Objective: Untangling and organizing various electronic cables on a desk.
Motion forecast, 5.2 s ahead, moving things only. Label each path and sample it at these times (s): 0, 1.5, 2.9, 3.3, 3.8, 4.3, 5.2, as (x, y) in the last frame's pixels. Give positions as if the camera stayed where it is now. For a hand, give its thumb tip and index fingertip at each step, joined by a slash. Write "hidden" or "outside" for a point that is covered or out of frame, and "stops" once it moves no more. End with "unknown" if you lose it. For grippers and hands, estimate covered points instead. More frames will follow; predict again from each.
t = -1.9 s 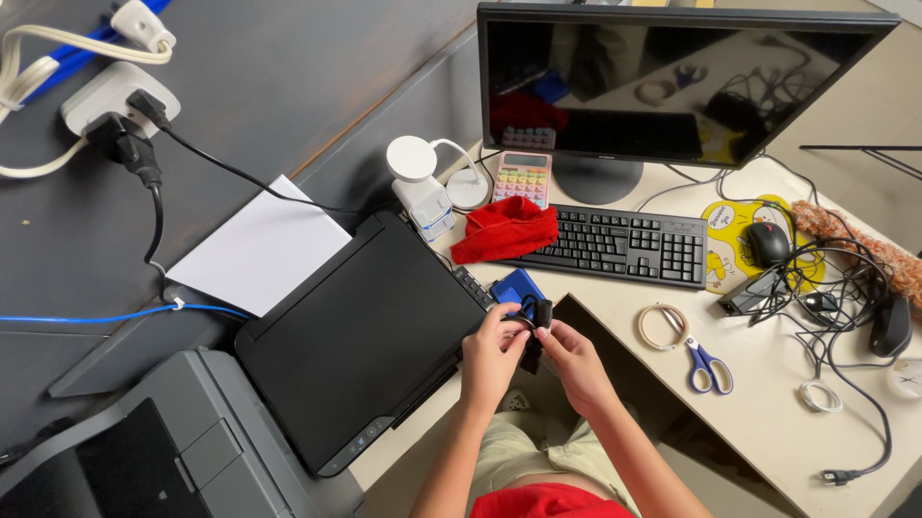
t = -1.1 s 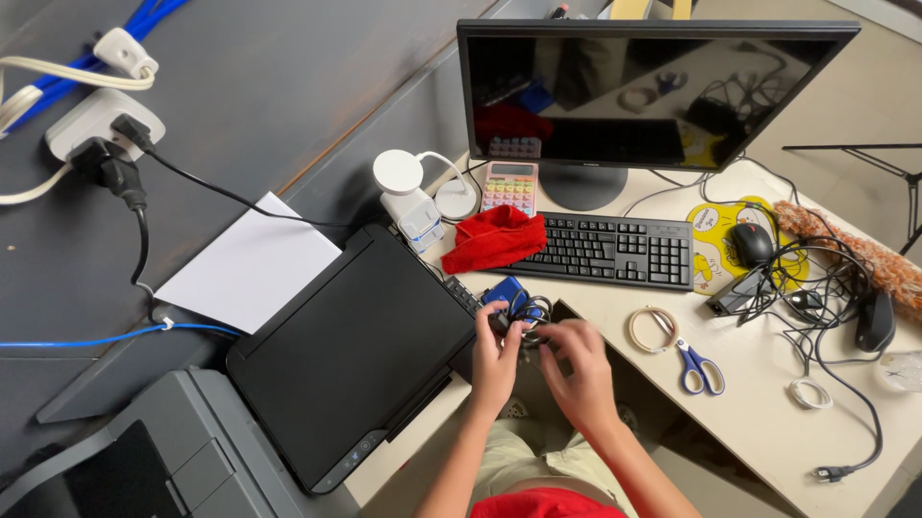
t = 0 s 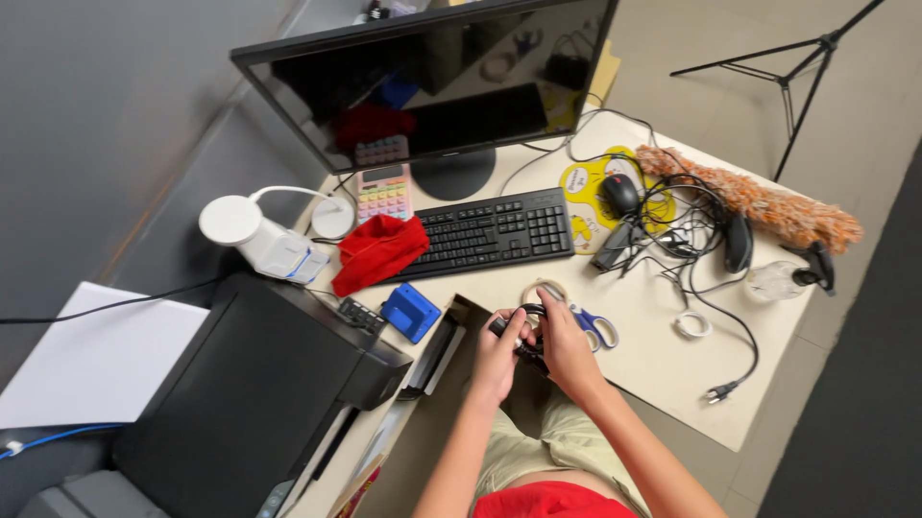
coiled black power cable: (524, 331) (580, 300) (602, 291) (578, 329) (527, 322) (508, 303) (528, 267)
roll of masking tape: (545, 298) (545, 298) (545, 298) (545, 298) (545, 298) (554, 294) (558, 256)
left hand: (521, 314)/(524, 318) (556, 301)/(578, 298) (575, 296)/(590, 297) (568, 323)/(561, 323) (519, 316)/(520, 322) (504, 293)/(515, 305) (547, 290)/(537, 287)
right hand: (542, 324)/(541, 291) (605, 328)/(602, 313) (619, 308)/(607, 299) (593, 339)/(585, 338) (581, 317)/(576, 310) (568, 298)/(576, 293) (563, 290)/(567, 268)

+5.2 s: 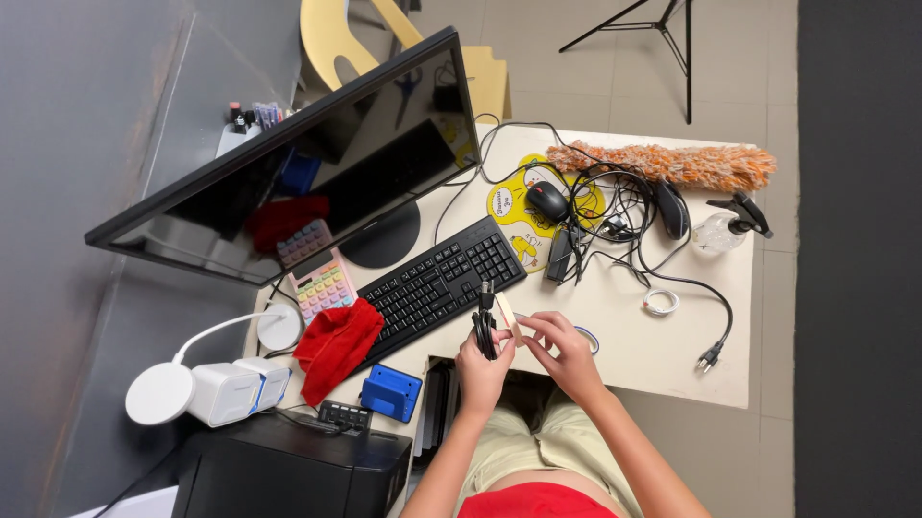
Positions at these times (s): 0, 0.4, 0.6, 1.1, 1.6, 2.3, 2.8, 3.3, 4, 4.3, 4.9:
coiled black power cable: (486, 325) (490, 325) (498, 324) (505, 335) (528, 344) (514, 334) (518, 322) (529, 316) (502, 291) (495, 283) (502, 277)
roll of masking tape: (507, 319) (509, 325) (514, 321) (523, 349) (554, 358) (546, 348) (547, 351) (557, 331) (552, 298) (526, 301) (516, 312)
blue-handled scissors: (582, 340) (582, 340) (582, 340) (582, 340) (582, 340) (582, 340) (582, 340) (570, 338) (591, 344) (606, 358) (567, 324)
left hand: (512, 342)/(502, 342) (523, 343)/(511, 338) (527, 348)/(509, 336) (529, 344)/(511, 348) (551, 362)/(531, 363) (544, 353)/(521, 339) (541, 333)/(525, 334) (550, 333)/(540, 326) (527, 303)/(506, 304) (521, 295)/(502, 296) (524, 292)/(508, 294)
right hand: (526, 342)/(522, 320) (525, 332)/(530, 324) (530, 327)/(532, 317) (534, 340)/(534, 333) (552, 324)/(555, 314) (554, 334)/(557, 315) (553, 343)/(552, 326) (579, 346)/(585, 332) (604, 363)/(616, 360) (616, 379)/(631, 373) (578, 359)/(597, 325)

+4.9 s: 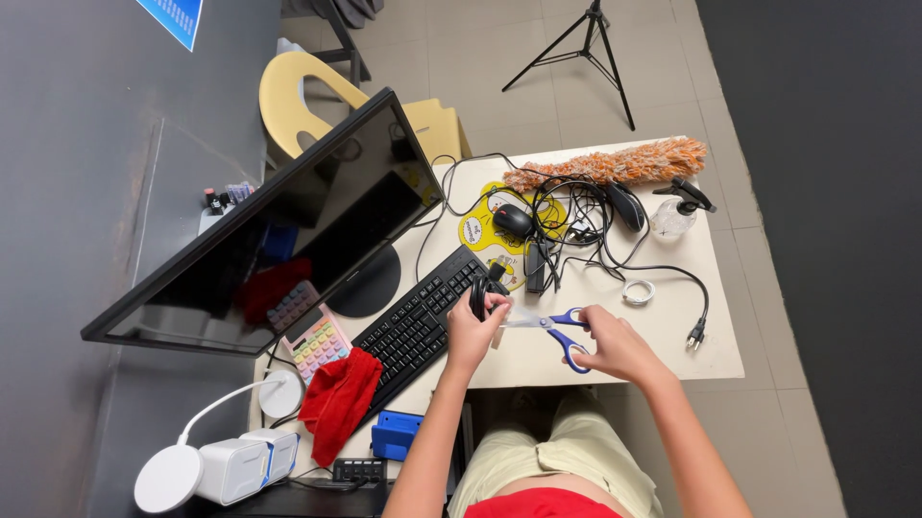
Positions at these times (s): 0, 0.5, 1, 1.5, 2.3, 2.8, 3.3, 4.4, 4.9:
coiled black power cable: (481, 295) (489, 298) (510, 293) (536, 286) (540, 286) (566, 275) (590, 269) (609, 257) (616, 265)
roll of masking tape: (500, 325) (519, 320) (540, 319) (558, 310) (588, 292) (617, 310) stops
blue-handled scissors: (553, 327) (558, 332) (592, 321) (630, 305) (646, 284) (644, 275) (707, 258) stops
short strip of masking tape: hidden hidden hidden hidden hidden (593, 277) (614, 267) (620, 223) (611, 235)
left hand: (505, 305)/(490, 310) (515, 308)/(498, 314) (531, 305)/(513, 311) (558, 296)/(546, 300) (566, 289)/(552, 299) (597, 275)/(579, 285) (561, 257)/(595, 271) (570, 257)/(588, 279) (592, 242)/(599, 257)
right hand: (572, 358)/(582, 321) (575, 355)/(585, 326) (597, 347)/(607, 317) (622, 329)/(628, 309) (642, 309)/(649, 298) (644, 299)/(647, 292) (624, 270)/(625, 271) (627, 259)/(618, 212) (619, 252)/(618, 217)

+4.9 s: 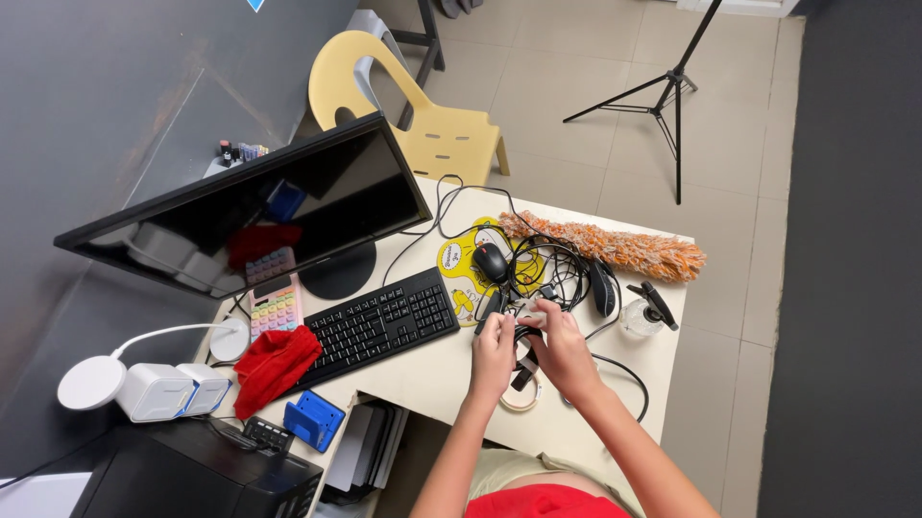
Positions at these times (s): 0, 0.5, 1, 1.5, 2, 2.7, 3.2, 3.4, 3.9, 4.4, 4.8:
coiled black power cable: (523, 347) (524, 338) (524, 342) (516, 331) (518, 331) stops
short strip of masking tape: (530, 317) (528, 315) (535, 308) (528, 332) (526, 333) (529, 340) (537, 336) (537, 335) (534, 327) stops
left hand: (511, 316)/(516, 332) (530, 329)/(520, 323) (518, 328)/(515, 332) (525, 340)/(511, 329) (530, 346)/(517, 338) (520, 342)/(513, 342) (530, 342)/(520, 328) (528, 339)/(521, 327) (528, 334)/(520, 323) (527, 331)/(523, 322) (534, 338)/(528, 330)
right hand: (531, 336)/(537, 303) (534, 330)/(540, 309) (524, 336)/(542, 307) (539, 337)/(533, 347) (532, 334)/(531, 347) (530, 333)/(539, 360) (545, 329)/(537, 352) (542, 343)/(533, 347) (542, 337)/(536, 340) (538, 333)/(533, 343) (548, 333)/(540, 338)

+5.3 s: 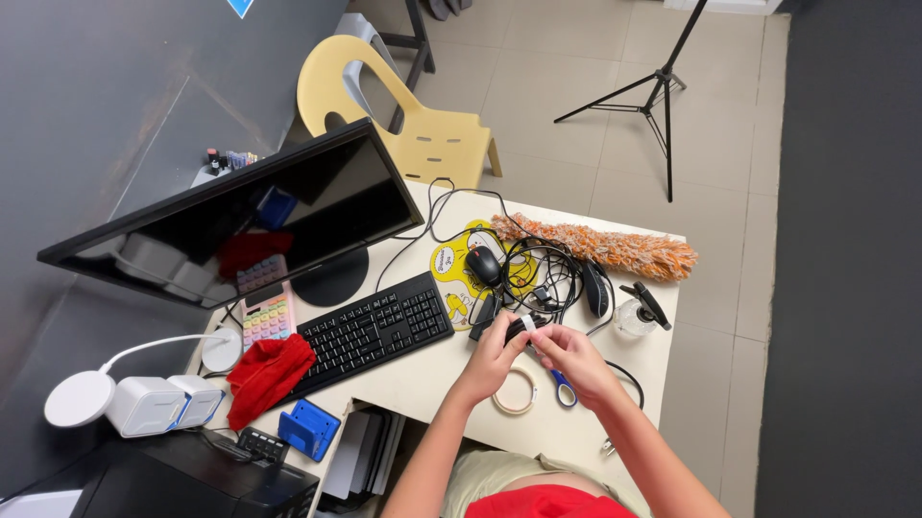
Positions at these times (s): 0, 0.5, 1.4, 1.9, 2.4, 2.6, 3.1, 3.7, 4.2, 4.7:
coiled black power cable: (516, 328) (515, 329) (508, 335) (518, 349) (527, 356) (531, 336) (529, 336) (521, 332) (512, 337) (503, 343)
short strip of masking tape: (529, 324) (530, 329) (520, 328) (533, 344) (533, 362) (533, 357) (528, 367) (520, 349) (514, 353) (502, 340)
left hand: (527, 333)/(522, 330) (527, 333)/(523, 332) (521, 345)/(510, 332) (532, 369)/(523, 351) (522, 376)/(519, 356) (511, 354)/(493, 330) (500, 357)/(514, 346) (506, 353)/(507, 333) (497, 345)/(504, 335) (485, 335)/(500, 329)
right hand: (534, 336)/(528, 342) (539, 337)/(533, 346) (526, 350)/(517, 343) (535, 351)/(532, 336) (546, 376)/(541, 352) (551, 363)/(546, 339) (556, 370)/(544, 351) (549, 368)/(534, 342) (526, 367)/(529, 346) (511, 359)/(517, 342)

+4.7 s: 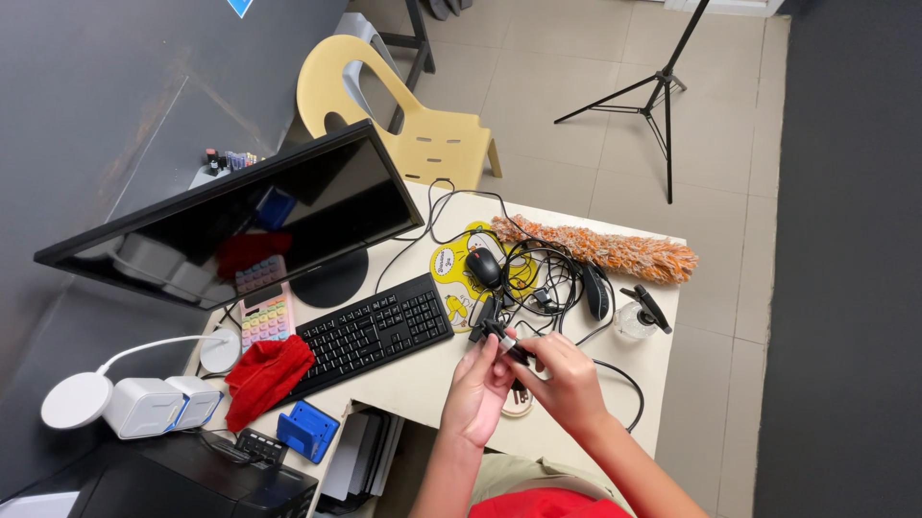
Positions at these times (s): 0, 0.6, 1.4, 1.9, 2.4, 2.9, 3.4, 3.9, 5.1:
coiled black power cable: (509, 347) (505, 352) (489, 364) (468, 387) (460, 419) (467, 409) (468, 410) (475, 408) (485, 430)
left hand: (490, 338)/(506, 332) (484, 343)/(500, 336) (484, 357)/(495, 340) (461, 401)/(480, 388) (437, 417)/(455, 418) (473, 404)/(474, 403) (474, 408)/(468, 401) (480, 406)/(477, 400) (468, 415)/(480, 412)
right hand: (516, 363)/(523, 345) (504, 363)/(513, 347) (495, 380)/(502, 363) (503, 379)/(494, 354) (478, 408)/(465, 402) (492, 406)/(482, 396) (494, 410)/(497, 397) (486, 426)/(503, 399) (497, 420)/(490, 419)

